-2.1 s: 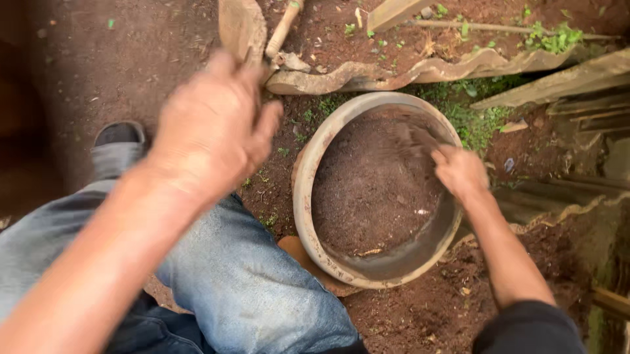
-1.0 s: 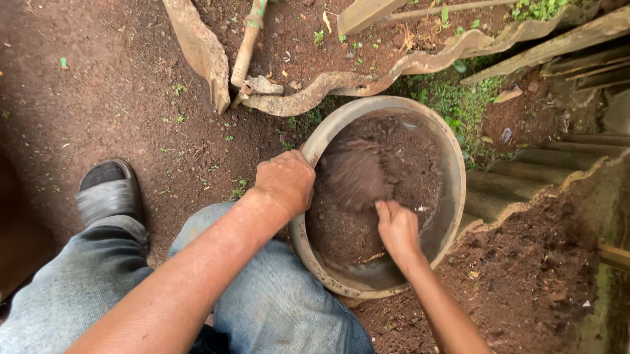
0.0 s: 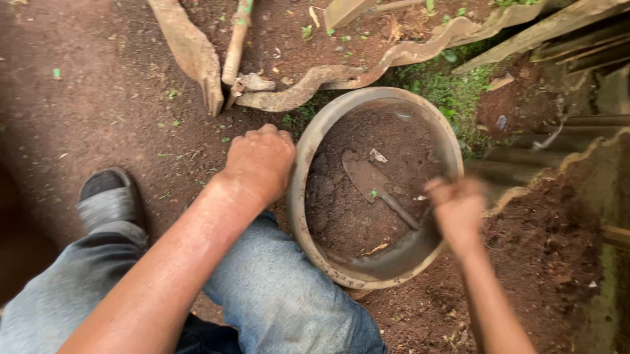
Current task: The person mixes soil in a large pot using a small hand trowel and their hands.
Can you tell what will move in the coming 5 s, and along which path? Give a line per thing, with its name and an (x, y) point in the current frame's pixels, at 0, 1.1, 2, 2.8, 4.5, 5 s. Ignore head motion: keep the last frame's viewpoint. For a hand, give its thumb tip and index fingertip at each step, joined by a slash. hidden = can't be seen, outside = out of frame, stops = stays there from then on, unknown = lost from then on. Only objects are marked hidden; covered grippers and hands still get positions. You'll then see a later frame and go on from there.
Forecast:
green trowel with wooden handle: (241, 22) (250, 21) (259, 66) (528, 241) (448, 293) (475, 262)
left hand: (277, 161)/(276, 140) (218, 68)/(186, 46) (244, 34)/(246, 25) (305, 104)/(295, 101) unknown
right hand: (436, 186)/(440, 180) (268, 65)/(260, 44) (283, 134)/(283, 96) (524, 257)/(529, 250) (474, 300)/(463, 297) (491, 265)/(485, 262)

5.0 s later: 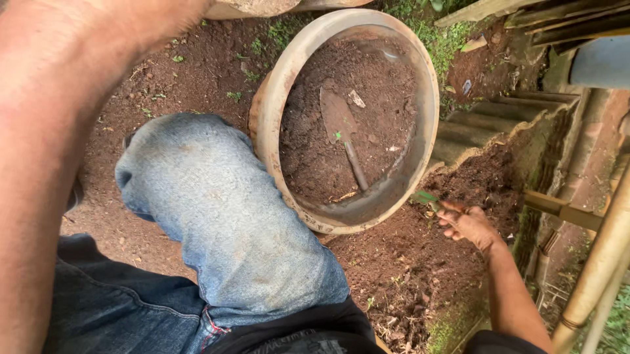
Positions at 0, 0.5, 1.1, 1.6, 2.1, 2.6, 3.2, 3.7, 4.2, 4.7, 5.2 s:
soil-covered trowel with dark handle: (340, 135) (338, 136) (431, 138) (397, 89) (403, 95) (399, 94) (350, 137) (354, 115) (395, 144) stops
small whitish stone chip: (356, 98) (356, 98) (356, 98) (356, 98) (345, 110) hidden hidden hidden hidden hidden hidden
right hand: (441, 211)/(436, 209) (353, 180)/(361, 168) (444, 164)/(447, 163) (401, 107)/(414, 102) (359, 114)/(356, 112) (393, 111)/(410, 98) (356, 150)/(354, 146) (343, 115)/(344, 127) (391, 154)/(399, 172) (346, 116)/(341, 110) (307, 105)/(311, 97)

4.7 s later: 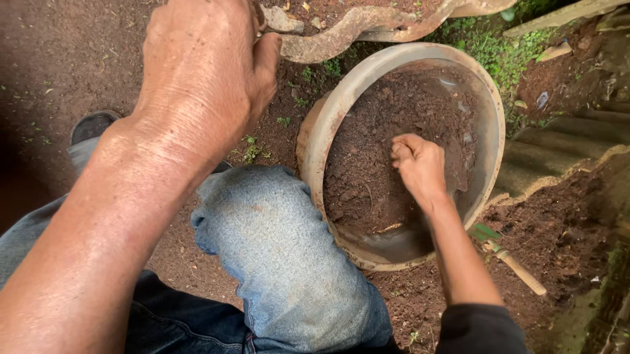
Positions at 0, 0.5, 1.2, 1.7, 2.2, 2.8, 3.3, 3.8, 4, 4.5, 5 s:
small round dirt-covered lump: hidden (347, 136) (370, 152) (382, 201) (394, 246) (387, 244) (396, 234) hidden hidden hidden hidden
left hand: (265, 40)/(245, 42) (256, 48)/(232, 48) (272, 44)/(252, 44) (290, 50)/(277, 49) (272, 53)/(260, 50) (275, 55)/(257, 47) (279, 58)/(260, 48) (281, 57)/(264, 45) (273, 52)/(259, 44) (274, 61)/(254, 57) (276, 56)/(260, 45)
right hand: (399, 147)/(393, 139) (357, 142)/(361, 133) (376, 162)/(376, 137) (415, 229)/(402, 215) (397, 262)/(387, 232) (390, 263)/(383, 230) (392, 246)/(401, 215) (408, 239)/(410, 233) (409, 237)/(415, 227) (449, 213)/(440, 208) (398, 231)/(398, 221)

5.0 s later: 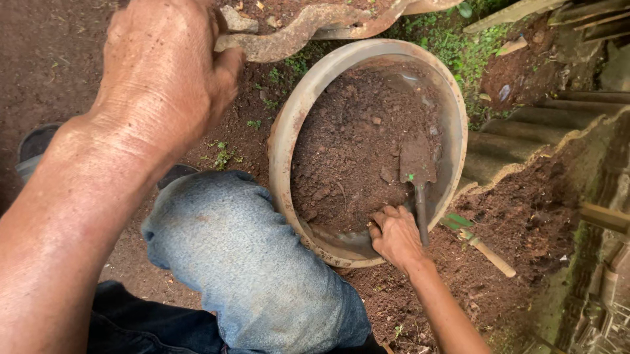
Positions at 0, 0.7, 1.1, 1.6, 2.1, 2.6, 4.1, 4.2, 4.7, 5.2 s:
soil-covered trowel with dark handle: (418, 178) (418, 178) (418, 178) (418, 178) (418, 178) (418, 178) (375, 185) (377, 188) (432, 209) (407, 213)
left hand: (230, 57)/(212, 46) (225, 61)/(211, 55) (231, 57)/(210, 47) (233, 60)/(213, 47) (226, 58)/(203, 47) (230, 65)/(211, 52) (240, 70)/(224, 56) (241, 74)/(224, 58) (236, 76)/(217, 59) (231, 75)/(207, 56)
right hand: (375, 228)/(374, 218) (466, 193)/(456, 190) (351, 208)/(348, 207) (397, 226)/(382, 209) (375, 223)/(371, 213) (417, 207)/(412, 207) (366, 206)/(370, 207) (369, 210)/(373, 207) (445, 228)/(445, 225) (419, 231)/(419, 229)

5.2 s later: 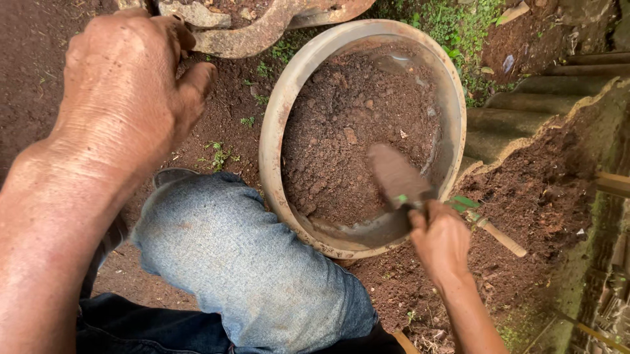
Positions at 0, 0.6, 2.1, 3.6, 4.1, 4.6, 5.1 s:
soil-covered trowel with dark handle: (408, 197) (346, 162) (330, 161) (390, 179) (395, 184) stops
thin dark piece of wire: hidden hidden hidden (398, 95) (398, 96) (489, 113) hidden
left hand: (201, 72)/(174, 55) (197, 67)/(170, 55) (203, 56)/(183, 57) (246, 109)/(234, 96) (212, 101)/(189, 93) (259, 106)/(240, 105) (248, 91)/(224, 89)
right hand: (422, 215)/(422, 212) (410, 130)/(409, 126) (328, 175)/(328, 188) (400, 192)/(407, 198) (387, 110)/(395, 102) (470, 112)/(466, 105) outside

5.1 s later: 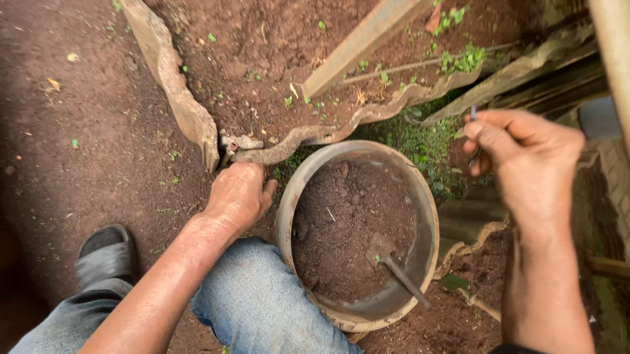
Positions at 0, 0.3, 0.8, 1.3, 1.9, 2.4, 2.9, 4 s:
soil-covered trowel with dark handle: (386, 259) (386, 259) (386, 259) (386, 259) (391, 263) (353, 219) (386, 230) (407, 238)
thin dark piece of wire: (474, 133) (612, 8) outside hidden hidden hidden hidden hidden
left hand: (273, 183)/(257, 182) (266, 180)/(252, 175) (259, 178)/(247, 173) (255, 180)/(241, 173) (250, 182)/(238, 172) (234, 180)/(226, 172) (241, 168)/(228, 162) (276, 181)/(270, 176)
right hand: (487, 117)/(483, 111) outside outside (471, 173)/(456, 183) (390, 275)/(394, 266) (345, 225)/(350, 236) (385, 245)/(394, 247) (416, 266)/(419, 254)

